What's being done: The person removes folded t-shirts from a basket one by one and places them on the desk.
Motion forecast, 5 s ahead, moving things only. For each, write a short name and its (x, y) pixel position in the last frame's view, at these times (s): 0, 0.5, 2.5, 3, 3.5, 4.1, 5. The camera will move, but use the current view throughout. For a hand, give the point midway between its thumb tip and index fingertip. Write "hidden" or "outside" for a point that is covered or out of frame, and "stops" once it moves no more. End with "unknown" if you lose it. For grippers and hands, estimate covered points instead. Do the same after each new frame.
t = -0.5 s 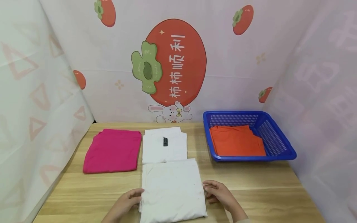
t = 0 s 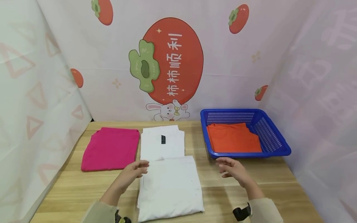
folded orange t-shirt: (233, 138) (233, 138) (231, 140) (232, 141) (232, 140) (236, 137) (212, 142)
left hand: (148, 166) (181, 152) (224, 147) (223, 145) (222, 142) (222, 137) (193, 140)
right hand: (219, 164) (240, 147) (250, 146) (250, 144) unknown

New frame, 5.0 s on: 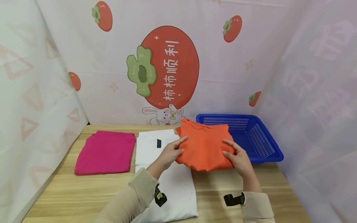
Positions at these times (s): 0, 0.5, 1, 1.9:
folded orange t-shirt: (205, 146) (185, 156) (165, 164) hidden
left hand: (186, 144) (167, 154) (146, 162) unknown
right hand: (223, 146) (203, 156) (182, 162) unknown

